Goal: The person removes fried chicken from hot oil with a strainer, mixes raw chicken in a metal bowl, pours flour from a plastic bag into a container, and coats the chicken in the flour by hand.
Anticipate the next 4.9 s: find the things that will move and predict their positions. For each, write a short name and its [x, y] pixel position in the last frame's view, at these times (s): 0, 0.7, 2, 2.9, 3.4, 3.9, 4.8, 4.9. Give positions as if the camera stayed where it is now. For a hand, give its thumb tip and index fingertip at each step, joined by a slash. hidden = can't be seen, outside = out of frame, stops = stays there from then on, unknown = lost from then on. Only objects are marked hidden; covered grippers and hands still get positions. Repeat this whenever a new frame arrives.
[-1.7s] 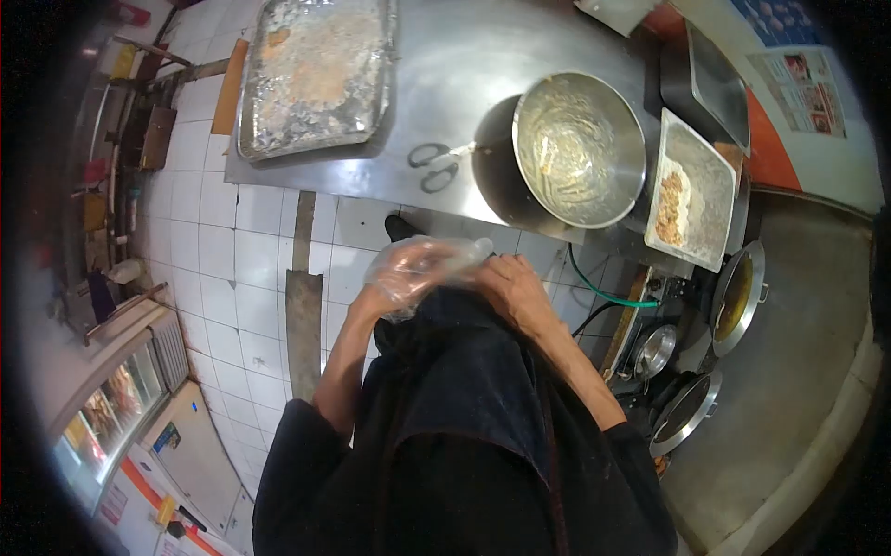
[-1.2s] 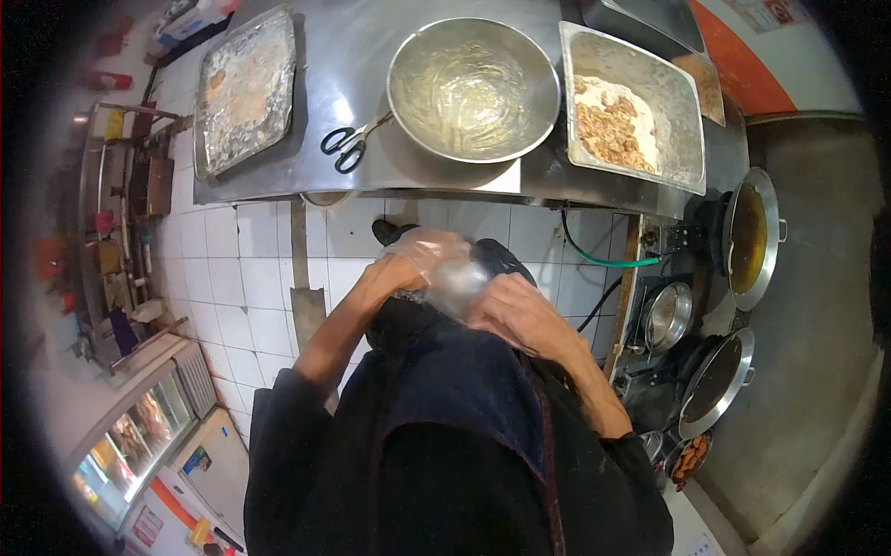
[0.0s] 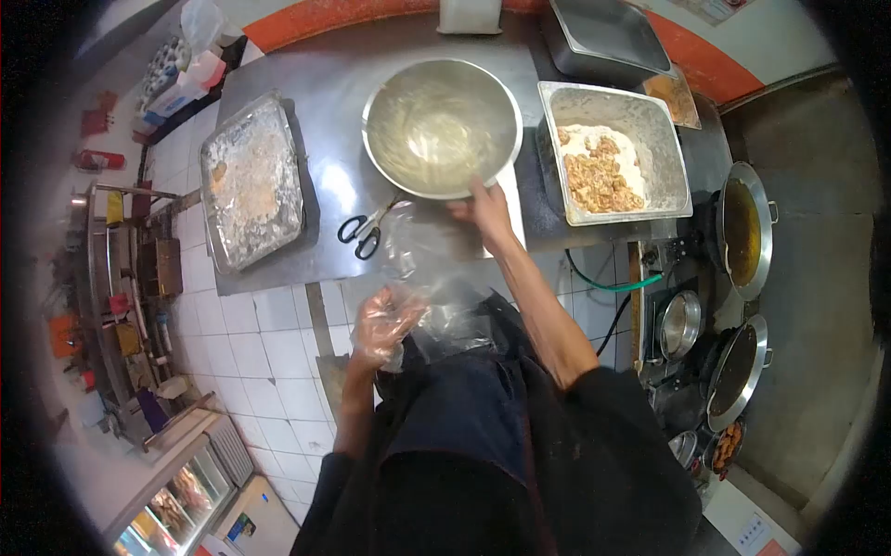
round steel mixing bowl: [441, 129] [316, 55] stops
left hand: [416, 306]/[416, 291] [369, 259]/[356, 254] [428, 229]/[432, 229] [470, 265]/[467, 261] [502, 284]/[503, 271] [511, 296]/[520, 283] [489, 274]/[491, 250] [481, 235]/[471, 205]
right hand: [471, 173]/[460, 178] [457, 245]/[460, 238] [501, 264]/[502, 257] [522, 260]/[524, 262] [515, 265]/[508, 247] [591, 233]/[560, 202] [520, 220]/[534, 198] [536, 221]/[535, 194]

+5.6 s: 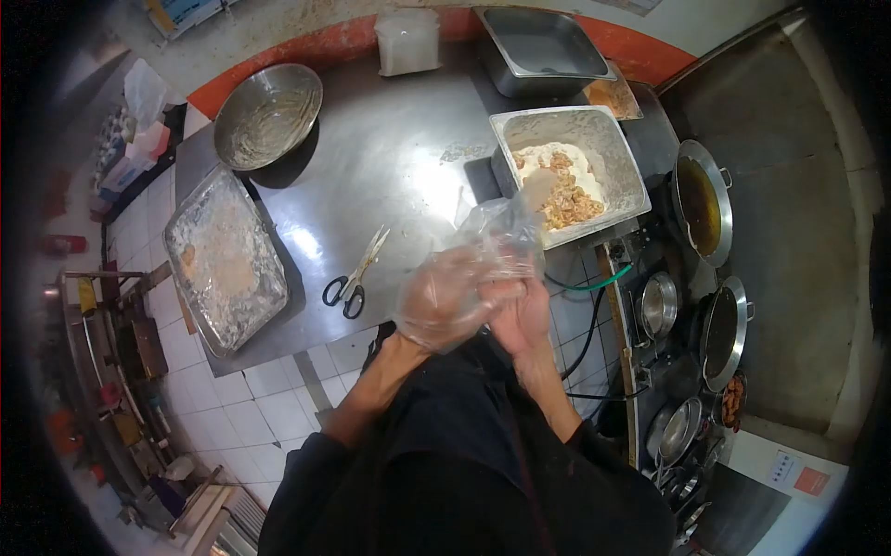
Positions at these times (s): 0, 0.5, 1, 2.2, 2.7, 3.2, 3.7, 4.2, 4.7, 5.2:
black-handled scissors: [355, 277] [355, 277] [355, 277] [355, 277] [355, 277] [379, 263] [447, 226] [465, 232] [450, 231] [348, 247]
clear plastic bag of flour: [408, 43] [408, 43] [408, 43] [381, 244] [349, 296] [320, 348] [329, 259] [331, 247] [322, 249] [320, 250]
left hand: [488, 292]/[478, 262] [460, 288]/[464, 269] [473, 278]/[480, 266] [336, 235]/[321, 218] [347, 388]/[333, 377] [317, 394]/[310, 382] [330, 305]/[324, 296] [321, 283]/[316, 280] [289, 290]/[285, 284] [274, 282]/[276, 287]
right hand: [534, 257]/[500, 236] [517, 229]/[468, 205] [510, 169]/[463, 140] [379, 193]/[363, 194] [354, 377]/[339, 376] [386, 290]/[371, 281] [429, 251]/[435, 244] [473, 251]/[474, 225] [463, 253]/[455, 233] [379, 267]/[343, 228]

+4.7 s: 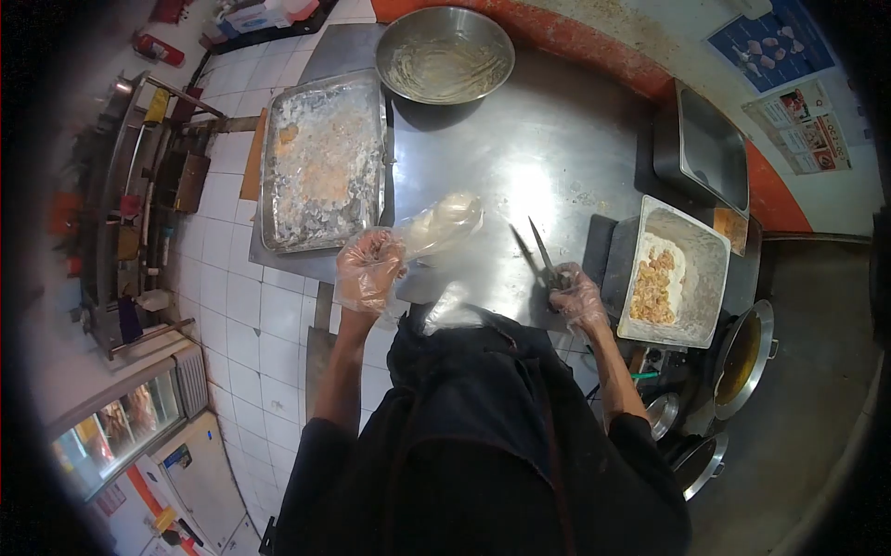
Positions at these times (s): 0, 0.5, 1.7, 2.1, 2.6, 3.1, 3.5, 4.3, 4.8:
black-handled scissors: [548, 264] [468, 236] [465, 242] [449, 242] [531, 249] [539, 255] stops
clear plastic bag of flour: [444, 224] [448, 230] [445, 224] [433, 221] [437, 225] [435, 233] [464, 271] [682, 363] [708, 372]
small clear plastic scrap: hidden hidden hidden [369, 210] [394, 169] [407, 169] stops
left hand: [397, 249]/[394, 239] [387, 235]/[386, 240] [408, 238]/[400, 242] [372, 209]/[374, 218] [396, 166]/[394, 172] [363, 232]/[361, 225] [466, 304]/[454, 230] [673, 359]/[678, 364] [704, 369]/[705, 375]
right hand: [553, 296]/[556, 274] [500, 285]/[487, 227] [465, 280]/[458, 226] [460, 283]/[460, 220] [535, 271]/[542, 239] [451, 243]/[441, 234] [498, 307]/[492, 297] [714, 301]/[712, 306] [734, 312]/[732, 321]

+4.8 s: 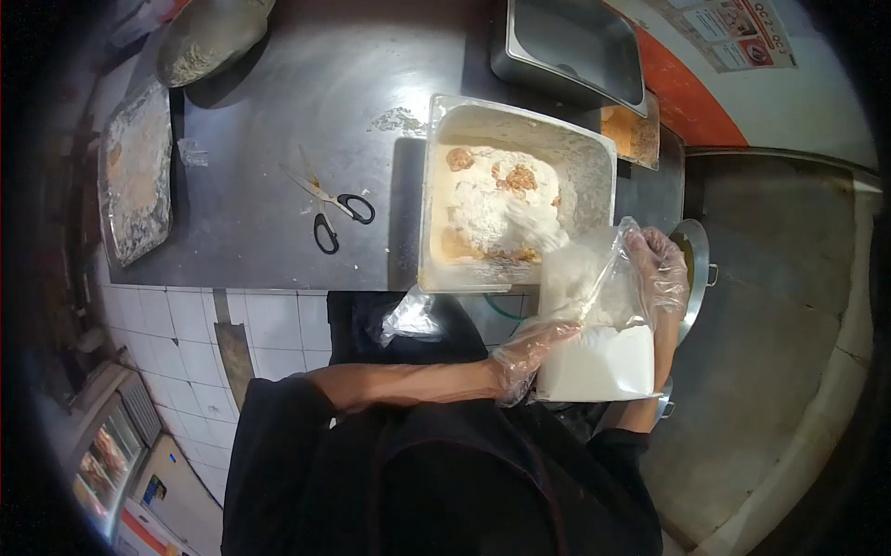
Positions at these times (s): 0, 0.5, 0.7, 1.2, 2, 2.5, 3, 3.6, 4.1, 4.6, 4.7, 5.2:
clear plastic bag of flour: [594, 327] [561, 336] [561, 338] [553, 145] outside stops
raw chicken pieces: [501, 202] [501, 202] [501, 202] [501, 202] [501, 202] [501, 202] [502, 207] [511, 216] [515, 202] [530, 211] [521, 203] [509, 204]
left hand: [573, 330]/[583, 335] [551, 339]/[556, 320] [554, 347]/[558, 285] [391, 167]/[398, 117] [293, 191]/[289, 174] [499, 233]/[487, 190] [498, 184]/[481, 175] [475, 199]/[482, 202] [491, 196]/[454, 172] [522, 188]/[478, 175] [515, 172]/[469, 164] [496, 218]/[473, 221]
right hand: [620, 238]/[619, 251] [606, 291]/[608, 298] [627, 343]/[631, 338] [655, 149]/[660, 129] [497, 51]/[496, 34] [489, 256]/[483, 211] [506, 206]/[512, 187] [534, 233]/[534, 206] [533, 206]/[551, 176] [540, 227]/[538, 191] [527, 220]/[525, 176] [494, 234]/[510, 226]

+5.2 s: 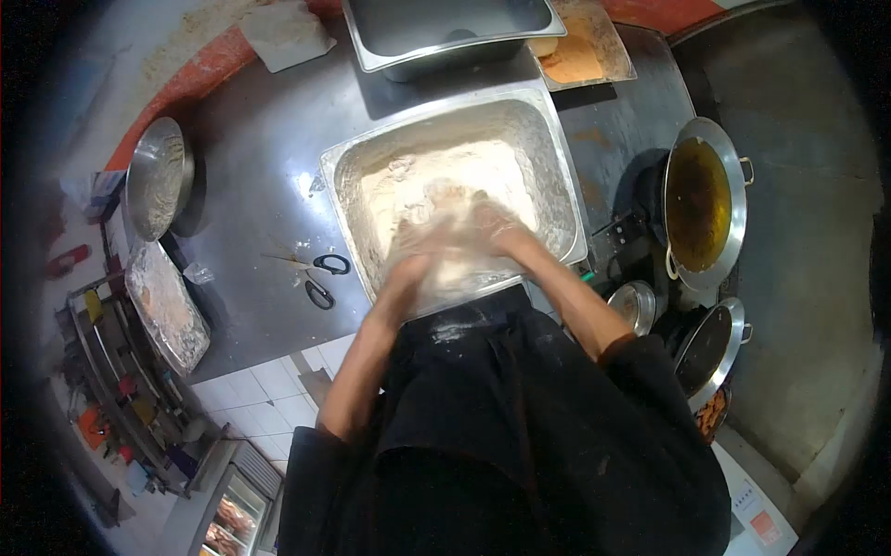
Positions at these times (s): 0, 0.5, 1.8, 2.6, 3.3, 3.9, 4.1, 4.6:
left hand: [438, 230]/[428, 236] [420, 209]/[427, 200] [436, 221]/[405, 198] [407, 161]/[387, 168] [406, 215]/[413, 196] [411, 200]/[414, 192] [374, 213]/[396, 196] [403, 206]/[411, 200]
right hand: [450, 241]/[472, 221] [426, 251]/[448, 231] [467, 218]/[474, 207] [457, 163]/[467, 159] [468, 185]/[473, 179] [447, 211]/[449, 194] [484, 170]/[492, 182] [448, 204]/[454, 189]

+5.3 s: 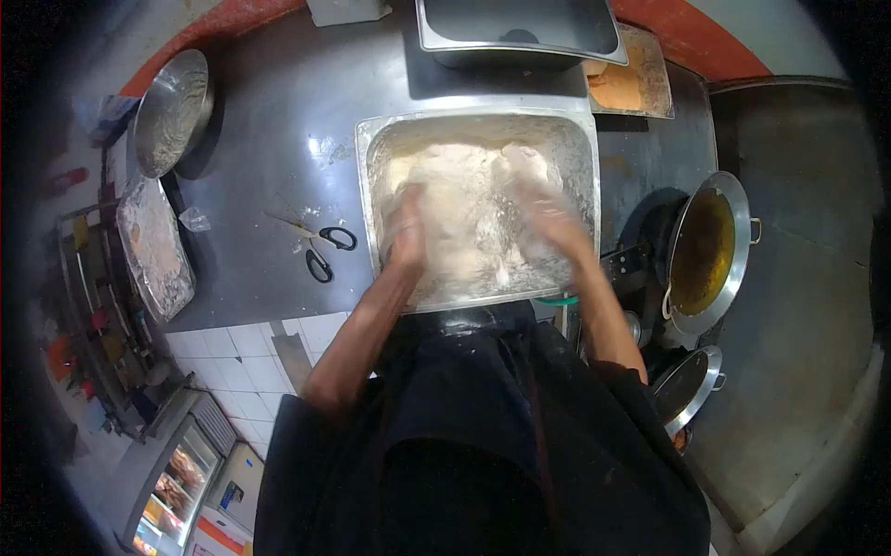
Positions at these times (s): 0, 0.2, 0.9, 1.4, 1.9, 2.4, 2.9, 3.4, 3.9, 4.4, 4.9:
raw chicken pieces: [480, 220] [475, 216] [468, 216] [471, 215] [505, 210] [487, 224] [489, 223] [490, 211] [504, 221] [502, 215] [504, 208]
left hand: [415, 189]/[430, 187] [420, 186]/[440, 186] [432, 196]/[437, 196] [469, 191]/[470, 189] [462, 259]/[478, 214] [485, 262]/[461, 220] [502, 261]/[492, 224] [434, 207]/[423, 171] [435, 203]/[412, 163] [448, 216]/[435, 192] [433, 202]/[416, 172]
right hand: [504, 193]/[503, 194] [501, 209]/[492, 192] [456, 208]/[486, 182] [456, 223]/[477, 188] [544, 252]/[555, 196] [522, 236]/[531, 205] [497, 215]/[520, 172] [510, 226]/[498, 191] [524, 215]/[513, 185] [525, 217]/[519, 195] [529, 217]/[518, 190]

